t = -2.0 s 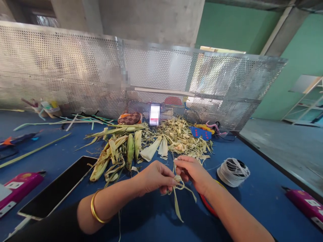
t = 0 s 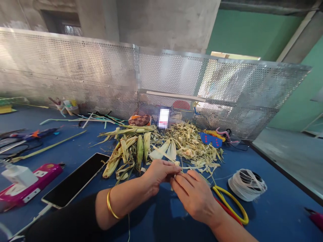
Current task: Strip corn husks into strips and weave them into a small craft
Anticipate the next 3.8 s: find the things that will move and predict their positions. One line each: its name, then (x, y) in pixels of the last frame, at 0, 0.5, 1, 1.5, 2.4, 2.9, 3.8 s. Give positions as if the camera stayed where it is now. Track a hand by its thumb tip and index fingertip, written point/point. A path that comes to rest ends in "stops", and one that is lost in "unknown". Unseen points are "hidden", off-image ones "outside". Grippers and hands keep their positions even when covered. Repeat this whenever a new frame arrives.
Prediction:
knotted corn husk strip craft: (177, 166) (177, 172) (180, 173) (180, 173) (178, 166) (179, 168) (181, 171)
left hand: (185, 169)/(180, 173) (183, 165)/(180, 169) (186, 164)/(181, 171) (187, 169)/(180, 174) (181, 163)/(181, 166) (182, 164)/(179, 167) (187, 168)/(182, 173)
right hand: (177, 186)/(170, 181) (172, 199)/(163, 193) (186, 167)/(184, 171) (188, 165)/(186, 171) (181, 180)/(173, 172) (182, 170)/(185, 178) (189, 165)/(184, 167)

